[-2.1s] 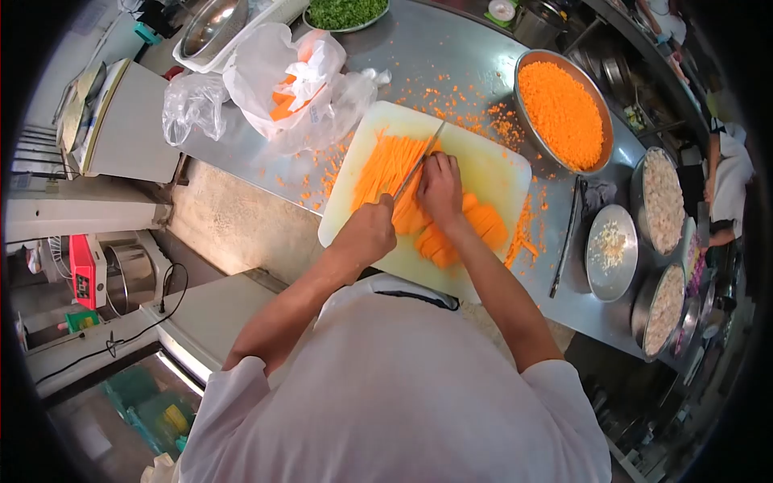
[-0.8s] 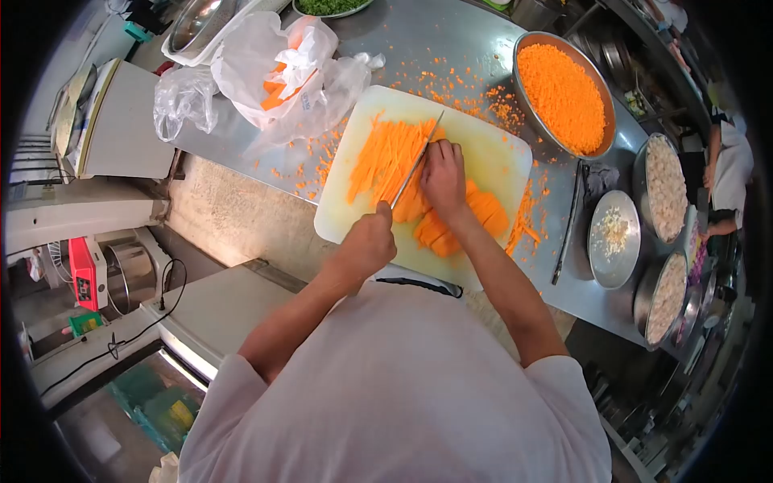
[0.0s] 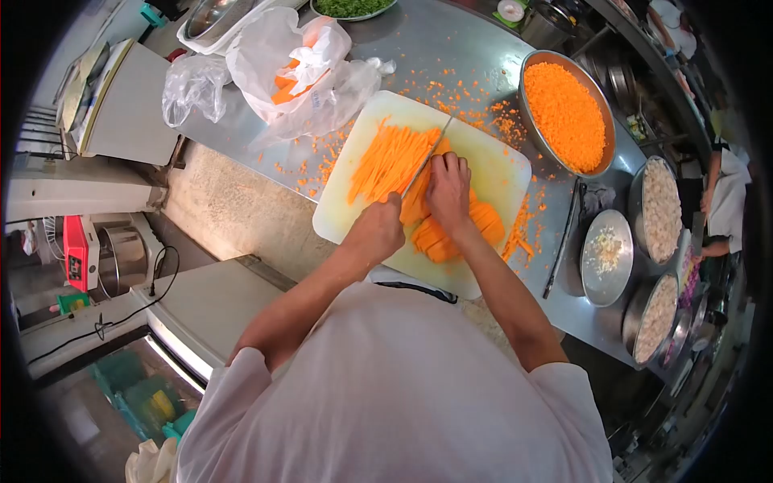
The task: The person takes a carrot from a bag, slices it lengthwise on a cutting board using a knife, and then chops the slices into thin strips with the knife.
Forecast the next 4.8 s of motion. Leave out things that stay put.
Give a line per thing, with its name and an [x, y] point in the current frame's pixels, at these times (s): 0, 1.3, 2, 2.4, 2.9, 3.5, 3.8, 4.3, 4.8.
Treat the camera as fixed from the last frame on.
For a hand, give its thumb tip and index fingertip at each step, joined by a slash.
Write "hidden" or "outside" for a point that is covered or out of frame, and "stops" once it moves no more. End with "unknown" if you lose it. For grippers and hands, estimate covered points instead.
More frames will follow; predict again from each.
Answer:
kitchen knife: [426, 158] [431, 163] [436, 166] [438, 160] [441, 166] [445, 162] stops
left hand: [391, 218]/[391, 208] [400, 229]/[398, 218] [402, 233]/[400, 224] [409, 218]/[407, 210] [408, 229]/[405, 222] [415, 214]/[412, 206] [414, 226]/[412, 217] [421, 216]/[418, 210] [419, 215]/[415, 205]
right hand: [438, 173]/[434, 162] [439, 180]/[439, 171] [440, 181]/[439, 169] [446, 188]/[443, 175] [443, 188]/[443, 174] [451, 186]/[449, 174] [453, 188]/[449, 174] [452, 191]/[450, 179] [502, 215]/[496, 196]

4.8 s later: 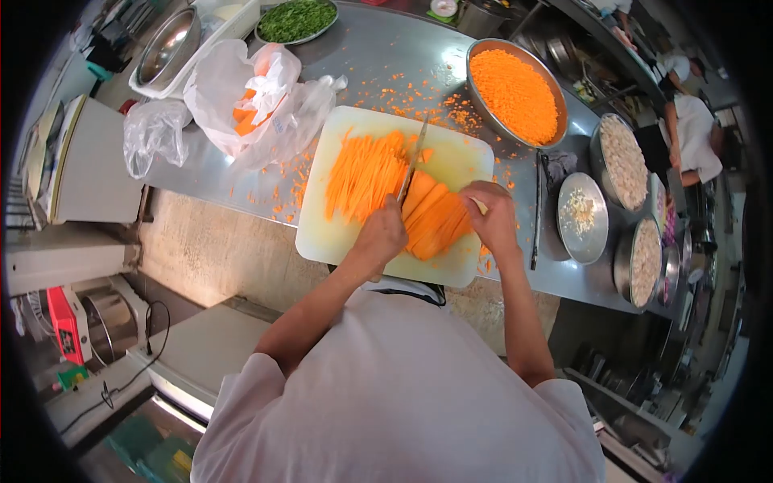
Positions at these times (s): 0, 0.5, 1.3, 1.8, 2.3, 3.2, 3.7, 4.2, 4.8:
left hand: [398, 217]/[392, 208] [396, 227]/[387, 186] [398, 224]/[388, 184] [402, 228]/[392, 188] [401, 226]/[391, 187] stops

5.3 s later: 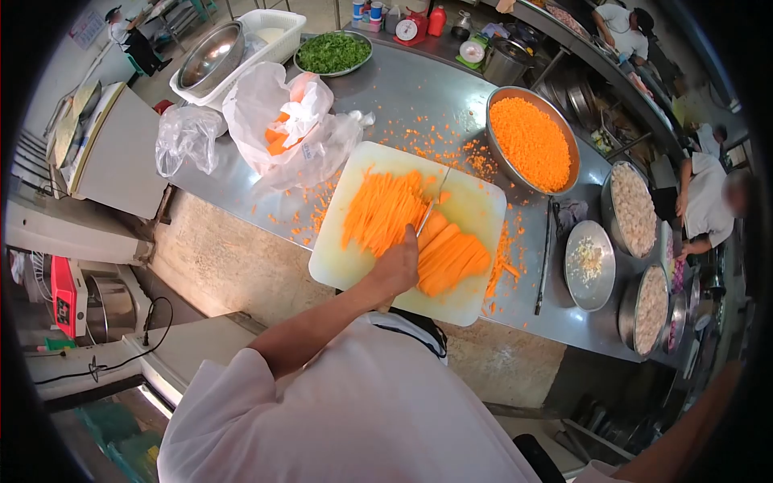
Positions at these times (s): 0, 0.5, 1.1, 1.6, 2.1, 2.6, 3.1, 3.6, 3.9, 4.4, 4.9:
kitchen knife: [432, 203] [433, 203] [429, 206] [438, 197] [438, 203] [441, 198] [444, 196] [441, 207] [444, 202] [445, 207] [450, 201]
left hand: [408, 262]/[403, 225] [411, 258]/[406, 227] [402, 267]/[401, 247] [414, 250]/[412, 234] [410, 259]/[409, 248] [413, 257]/[413, 242] stops

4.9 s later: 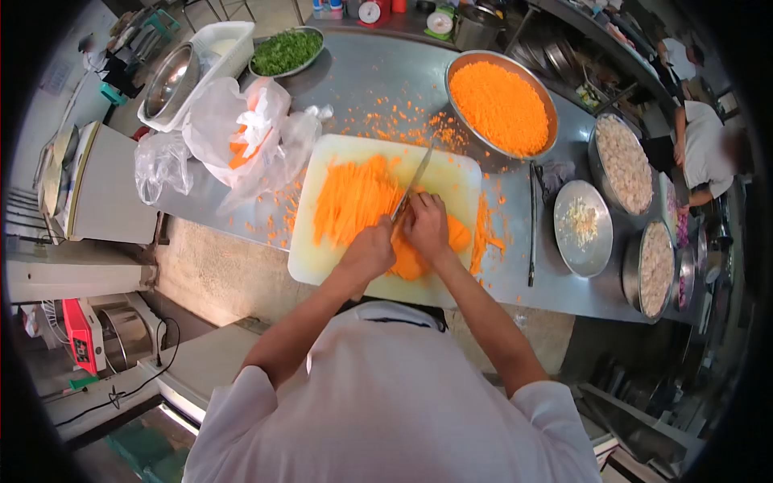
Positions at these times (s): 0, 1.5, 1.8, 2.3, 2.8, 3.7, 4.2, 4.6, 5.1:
kitchen knife: [413, 182] [417, 189] [417, 190] [416, 192] [420, 191] [419, 202] [421, 203] [418, 213] [417, 214]
left hand: [385, 240]/[382, 229] [385, 242]/[383, 231] [384, 243]/[384, 232] [386, 247]/[384, 235] [383, 245]/[383, 236] [376, 259]/[377, 250] [379, 257]/[380, 244] [375, 271]/[376, 257] [373, 270]/[374, 254]

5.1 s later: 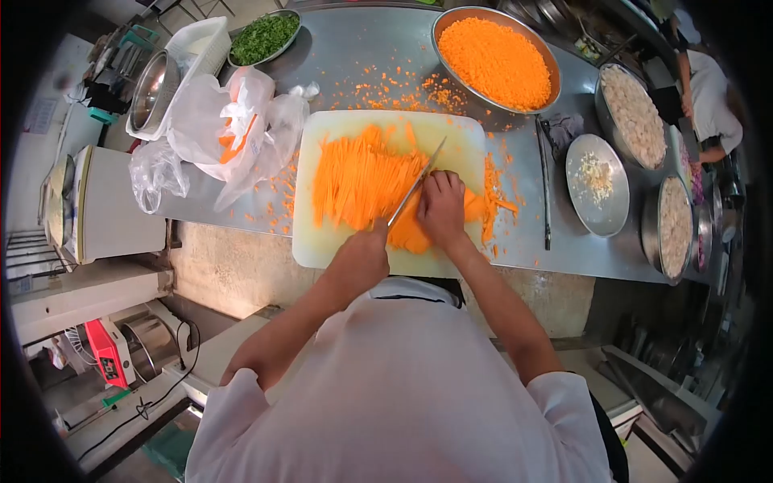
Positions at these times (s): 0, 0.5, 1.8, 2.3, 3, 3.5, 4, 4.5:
kitchen knife: [417, 182] [416, 195] [377, 177] [398, 182] [400, 185] [399, 194] [412, 168] [406, 190]
stack of carrot slices: [430, 220] [432, 222] [412, 214] [401, 215] stops
pile of thin carrot strips: [361, 179] [361, 179] [342, 175] [355, 178] stops
left hand: [377, 248]/[376, 230] [378, 251]/[380, 236] [352, 235]/[348, 224] [372, 232]/[371, 215] [364, 261]/[362, 240] [367, 262]/[368, 246] [377, 242]/[378, 226] [375, 257]/[374, 244]
right hand: [425, 189]/[426, 176] [429, 191]/[430, 179] [422, 191]/[440, 166] [411, 191]/[411, 177] [412, 190]/[411, 177] [413, 192]/[413, 180] stops

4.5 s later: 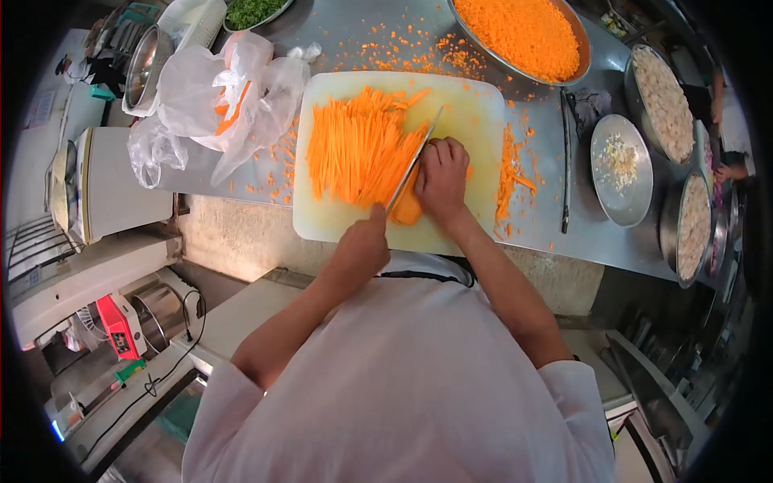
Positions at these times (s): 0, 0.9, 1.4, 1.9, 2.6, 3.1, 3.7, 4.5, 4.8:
kitchen knife: [414, 161] [418, 163] [425, 147] [421, 161] [427, 152] [427, 161] [435, 155] [433, 157] [431, 166]
left hand: [379, 232]/[378, 219] [382, 236]/[381, 220] [389, 224]/[389, 210] [384, 235]/[384, 221] [391, 224]/[389, 211] [385, 238]/[384, 224] [391, 222]/[391, 210] [395, 227]/[394, 213] [395, 237]/[394, 224]
right hand: [426, 162]/[428, 150] [432, 157]/[431, 145] [434, 164]/[434, 151] [435, 160]/[435, 148] [442, 160]/[442, 153] [440, 160]/[441, 151] [441, 155]/[443, 147] [446, 163]/[444, 152] [444, 164]/[444, 153]

